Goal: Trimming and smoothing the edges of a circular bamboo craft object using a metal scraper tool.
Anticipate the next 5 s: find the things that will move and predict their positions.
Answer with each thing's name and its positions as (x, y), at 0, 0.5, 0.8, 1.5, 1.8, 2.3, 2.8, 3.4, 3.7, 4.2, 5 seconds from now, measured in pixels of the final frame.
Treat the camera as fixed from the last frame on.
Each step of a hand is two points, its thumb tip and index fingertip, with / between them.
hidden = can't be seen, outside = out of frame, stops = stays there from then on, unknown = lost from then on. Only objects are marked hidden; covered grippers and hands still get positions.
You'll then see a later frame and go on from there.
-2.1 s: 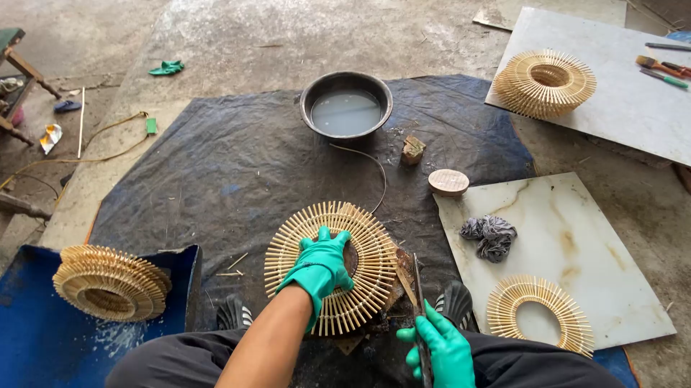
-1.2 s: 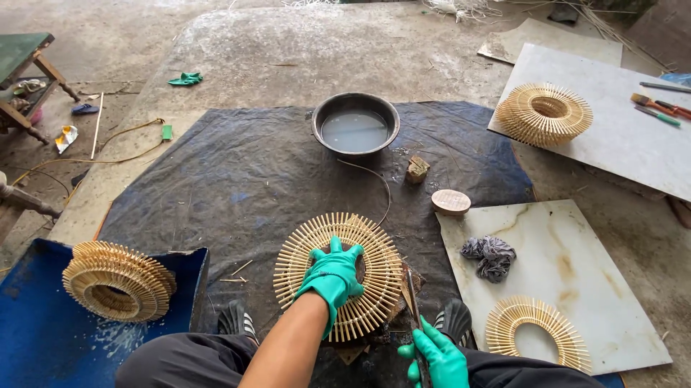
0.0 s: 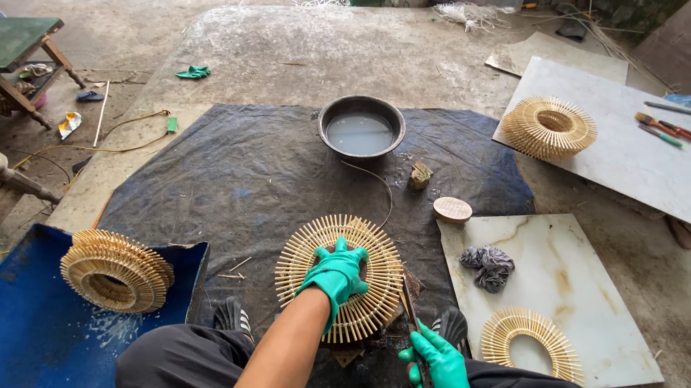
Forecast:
long dark metal scraper: (416, 331) (420, 333) (421, 333) (419, 333) (423, 331) (419, 334) (423, 335) (419, 338) (420, 339) (422, 344) (424, 345)
left hand: (360, 298)/(367, 262) (362, 299)/(362, 251) (362, 300)/(365, 253) (366, 299)/(358, 249) (367, 293)/(360, 250) (362, 302)/(366, 257) (360, 306)/(354, 251) (360, 305)/(356, 258) (357, 306)/(335, 256) stops

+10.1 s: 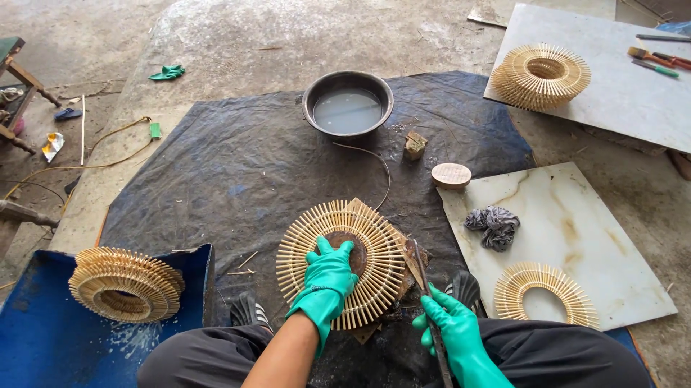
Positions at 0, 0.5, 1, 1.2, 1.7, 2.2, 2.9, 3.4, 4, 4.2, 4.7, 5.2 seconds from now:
left hand: (352, 282)/(350, 242) (346, 280)/(330, 236) (352, 280)/(337, 237) (350, 280)/(338, 236) (345, 282)/(341, 237) (352, 278)/(345, 236) (352, 277)/(352, 240) (352, 277)/(325, 238) (354, 276)/(324, 239) (354, 274)/(324, 239) (356, 271)/(329, 241) (349, 276)/(332, 240)
right hand: (427, 302)/(424, 291) (426, 304)/(422, 291) (422, 304)/(419, 293) (422, 302)/(418, 292) (429, 301)/(424, 289) (429, 304)/(423, 294) (428, 302)/(421, 294) (435, 301)/(429, 293) (435, 310)/(428, 301) (434, 313)/(426, 308) (430, 312)/(424, 304) (425, 304)/(420, 293)

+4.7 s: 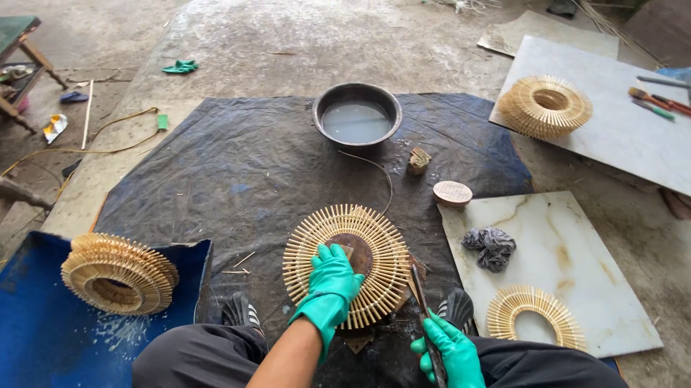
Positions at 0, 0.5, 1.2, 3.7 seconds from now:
left hand: (359, 279)/(333, 246) (351, 283)/(337, 246) (350, 277)/(325, 249) (432, 263)/(427, 260)
right hand: (429, 326)/(423, 317) (426, 317)/(420, 305) (427, 312)/(422, 301) unknown

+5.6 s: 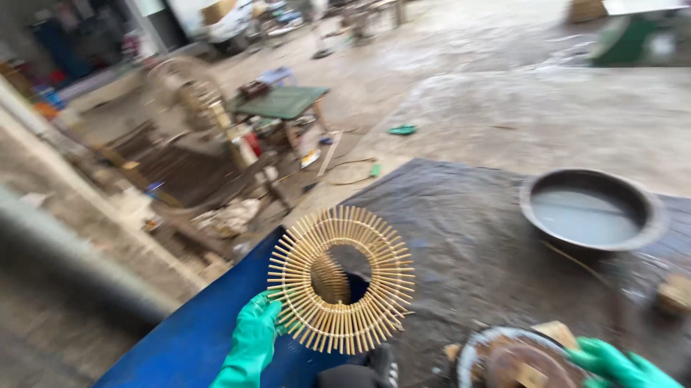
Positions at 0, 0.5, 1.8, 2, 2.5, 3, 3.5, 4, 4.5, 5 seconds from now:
spoked bamboo ring: (341, 278) (578, 377) outside outside (598, 386) outside (586, 378) outside (584, 376) outside
left hand: (277, 304)/(282, 293) (478, 346)/(481, 333) outside/(544, 367) (527, 385)/(523, 361) (521, 373)/(517, 349) (522, 377)/(520, 356) (508, 377)/(502, 351) outside/(525, 363) (505, 379)/(501, 353) outside/(530, 362)

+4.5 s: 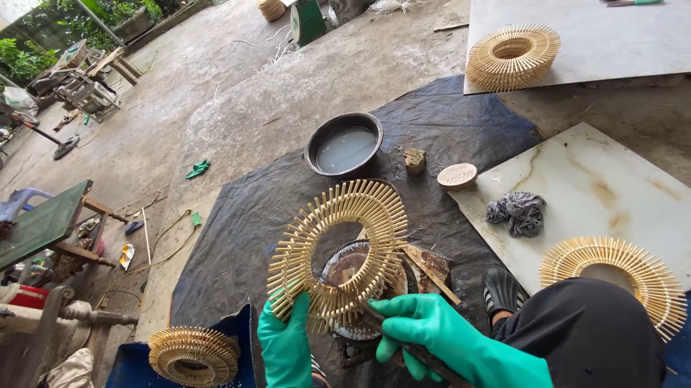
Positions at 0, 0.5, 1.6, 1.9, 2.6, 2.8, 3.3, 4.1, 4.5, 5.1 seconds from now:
spoked bamboo ring: (339, 254) (350, 254) (326, 249) (332, 251) (332, 251) (336, 250) (331, 255) (335, 255) (344, 256) (303, 257)
long dark metal scraper: (406, 339) (396, 325) (404, 331) (391, 330) (400, 331) (392, 324) (404, 336) (407, 338) (406, 325) (460, 288)
left hand: (303, 297)/(295, 284) (306, 288)/(300, 275) (299, 299)/(290, 288) (300, 297)/(293, 285) (302, 296)/(295, 285) (303, 296)/(296, 284) (303, 301)/(294, 290) (298, 300)/(292, 289) (317, 309)/(304, 295) (276, 301)/(268, 291)
right hand: (389, 322)/(373, 304) (393, 320)/(374, 305) (388, 310)/(375, 293) (387, 326)/(372, 306) (388, 319)/(373, 305) (389, 323)/(374, 308) (387, 317)/(373, 302) (389, 324)/(374, 308) (394, 313)/(371, 304) (437, 274)/(419, 258)

